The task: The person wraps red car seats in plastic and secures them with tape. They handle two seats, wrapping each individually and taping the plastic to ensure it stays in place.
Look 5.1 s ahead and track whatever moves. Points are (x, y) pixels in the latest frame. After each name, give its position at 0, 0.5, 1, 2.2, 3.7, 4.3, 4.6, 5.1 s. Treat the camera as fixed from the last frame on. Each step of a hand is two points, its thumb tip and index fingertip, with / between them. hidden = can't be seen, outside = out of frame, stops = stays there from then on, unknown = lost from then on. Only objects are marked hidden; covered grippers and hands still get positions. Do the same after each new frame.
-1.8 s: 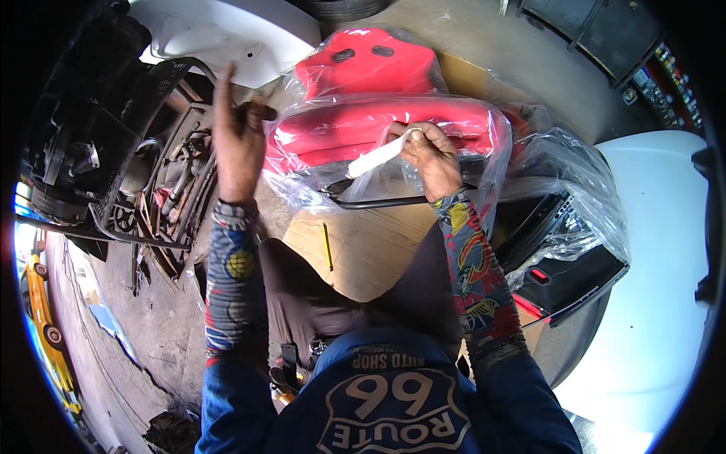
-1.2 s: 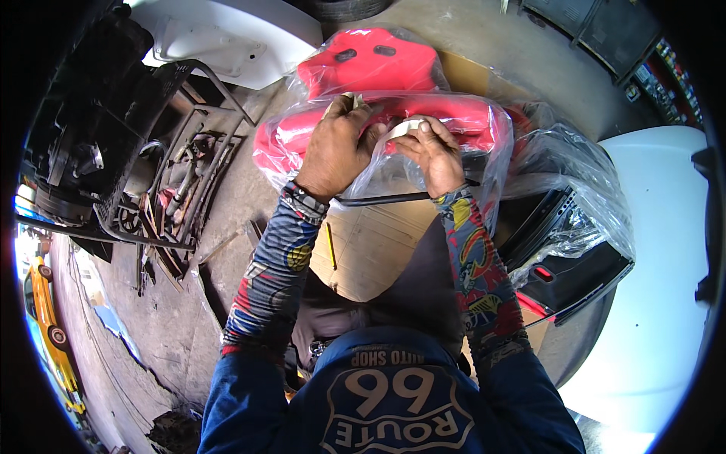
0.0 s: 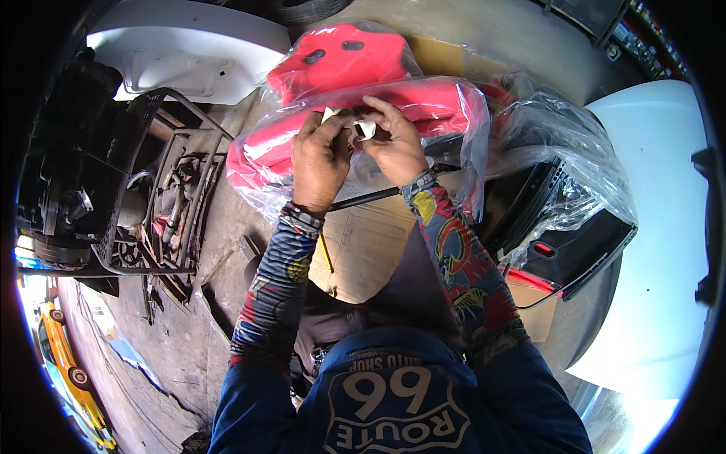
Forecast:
roll of masking tape: (347, 125) (345, 130) (338, 151) (393, 278) stops
short strip of masking tape: (365, 129) (360, 141) (340, 137) (376, 128) (363, 142) (367, 134) (365, 120) (357, 102)
left hand: (347, 133)/(353, 114) (338, 124)/(324, 80) (324, 112)/(326, 105) (347, 152)/(341, 143) (350, 129)/(346, 133) (358, 124)/(348, 131) stops
right hand: (361, 143)/(365, 102) (355, 128)/(358, 125) (354, 132)/(355, 106) (370, 119)/(367, 107) (376, 124)/(355, 109) (378, 131)/(365, 113) (368, 109)/(361, 107) (349, 84)/(352, 81)

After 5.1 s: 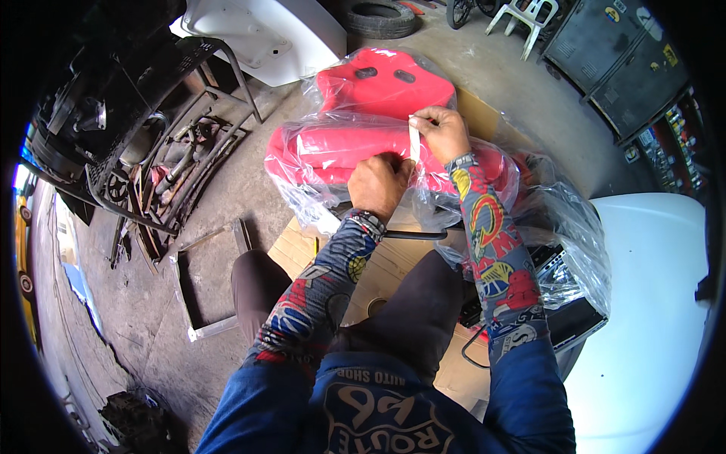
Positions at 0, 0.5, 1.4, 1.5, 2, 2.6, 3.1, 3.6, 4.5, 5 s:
left hand: (411, 163)/(396, 166) (412, 171)/(395, 168) (315, 235)/(299, 191) (320, 228)/(318, 200) (336, 196)/(338, 158) (342, 203)/(357, 170) (355, 203)/(365, 180) (355, 215)/(366, 197) (353, 211)/(356, 184) (374, 213)/(368, 209)
right hand: (413, 121)/(415, 119) (409, 125)/(412, 126) (391, 176)/(395, 160) (354, 202)/(354, 185) (359, 193)/(365, 188) (462, 272)/(495, 272) (454, 202)/(457, 201) (438, 211)/(436, 199) (463, 243)/(469, 225) (426, 202)/(417, 199)

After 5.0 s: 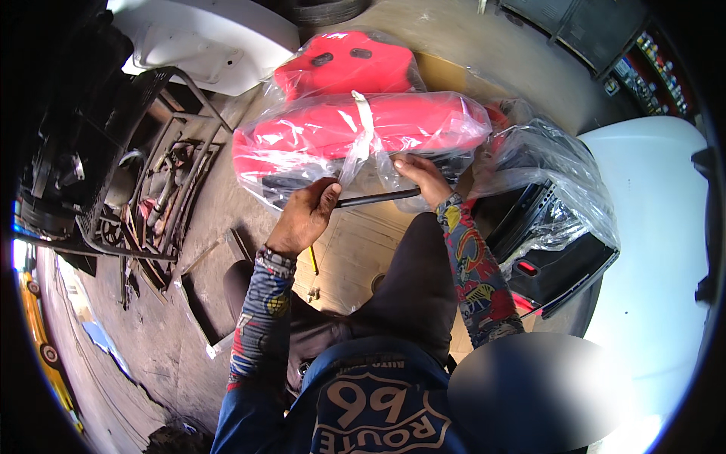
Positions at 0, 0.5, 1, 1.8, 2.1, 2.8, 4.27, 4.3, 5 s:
roll of masking tape: (380, 283) (380, 283) (380, 283) (380, 283) (381, 288) (378, 262) (471, 205) (475, 201) (405, 173)
left hand: (340, 185)/(337, 184) (446, 153)/(445, 145) (416, 155)/(416, 152) (367, 280)/(371, 279) (372, 296)/(372, 290) (361, 285)/(375, 269) (469, 225)/(462, 209) (476, 213)/(465, 199) (414, 181)/(396, 181)
right hand: (398, 165)/(389, 165) (403, 166)/(403, 152) (436, 174)/(439, 183) (427, 158)/(439, 157) (413, 164)/(410, 162) (426, 222)/(427, 210) (515, 179)/(509, 181) (515, 170)/(509, 172) (456, 139)/(457, 148)

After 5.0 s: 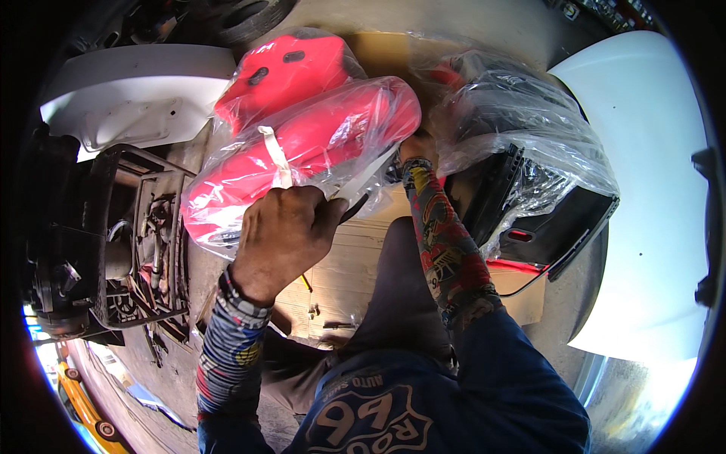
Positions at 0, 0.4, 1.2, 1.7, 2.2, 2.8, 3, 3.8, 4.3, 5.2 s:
red car seat in clear plastic wrap: (304, 134) (304, 134) (304, 134) (304, 134) (304, 134) (293, 121) (296, 116) (308, 160) (309, 168) (200, 103)
roll of masking tape: (323, 207) (211, 279) (201, 249) (226, 236) (246, 227) (236, 235) (232, 231) (207, 212) (253, 279) (228, 368)
left hand: (336, 211)/(316, 218) (215, 289)/(211, 291) (217, 233)/(211, 241) (224, 224)/(226, 221) (238, 216)/(240, 216) (241, 238)/(236, 217) (220, 236)/(214, 225) (244, 213)/(237, 212) (288, 297)/(276, 285) (193, 321)/(208, 323)
right hand: (402, 122)/(410, 129) (402, 133)/(415, 135) (433, 129)/(443, 133) (243, 237)/(198, 189) (244, 216)/(198, 181) (239, 217)/(194, 183) (236, 224)/(190, 185) (334, 281)/(347, 284) (366, 324)/(372, 315) outside

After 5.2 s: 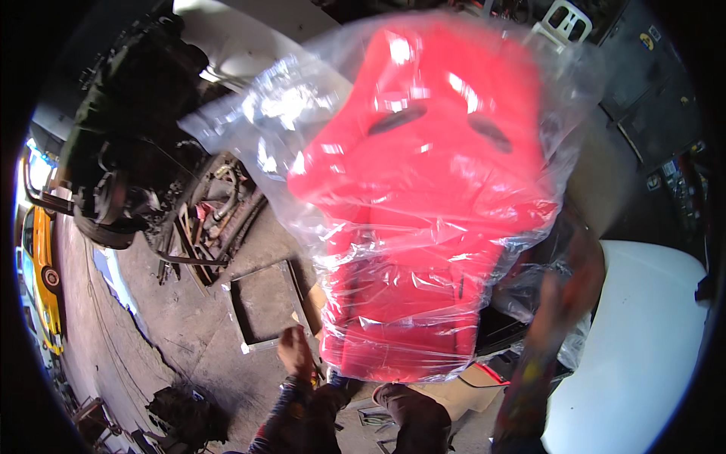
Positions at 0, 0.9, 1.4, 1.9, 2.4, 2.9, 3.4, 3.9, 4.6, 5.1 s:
red car seat in clear plastic wrap: (414, 221) (414, 221) (405, 212) (406, 251) (415, 245) (407, 240) (397, 218) (430, 220) (423, 269) (432, 211)
roll of masking tape: (311, 369) hidden hidden (303, 258) (286, 277) hidden hidden hidden hidden (483, 45)
left hand: (296, 327)/(301, 329) (252, 419)/(252, 428) (323, 206)/(321, 187) (329, 256)/(318, 253) (313, 271)/(304, 278) (239, 430)/(235, 433) (175, 392)/(190, 400) (157, 182)/(172, 193) (372, 49)/(380, 64) (536, 62)/(520, 88)
right hand: (546, 272)/(582, 246) (539, 256)/(564, 260) (521, 204)/(558, 179) (509, 251)/(510, 250) (491, 288)/(502, 276) (496, 286)/(521, 272) (467, 168)/(438, 178) (420, 189)/(409, 189) (378, 242)/(372, 228) (326, 197)/(346, 178)

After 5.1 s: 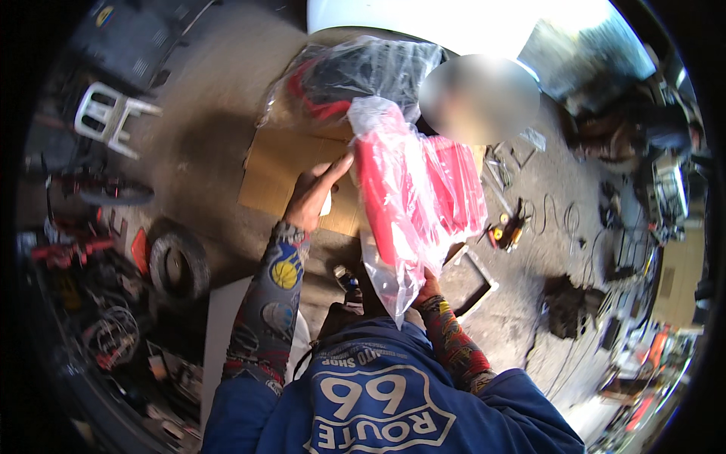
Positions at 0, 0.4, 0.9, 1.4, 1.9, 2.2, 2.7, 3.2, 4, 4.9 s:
red car seat in clear plastic wrap: (411, 202) (405, 198) (398, 199) (381, 197) (356, 184) (330, 179) (321, 176) (331, 186) stops
roll of masking tape: (323, 202) hidden hidden hidden hidden hidden hidden hidden (201, 159) (299, 132)
left hand: (344, 164)/(344, 169) (378, 140)/(375, 142) (372, 154)/(369, 162) (360, 133)/(355, 139) (326, 104)/(323, 113) (288, 104)/(290, 110) (271, 84)/(277, 98) (197, 187)/(199, 181) (213, 145)/(217, 148) (297, 151)/(307, 109)
right hand: (423, 263)/(407, 258) (416, 251)/(403, 245) (407, 258)/(400, 255) (364, 257)/(355, 247) (330, 235)/(323, 224) (296, 230)/(290, 221) (288, 230)/(266, 215) (286, 328)/(282, 325) (255, 311)/(257, 312) (332, 351)/(330, 350)

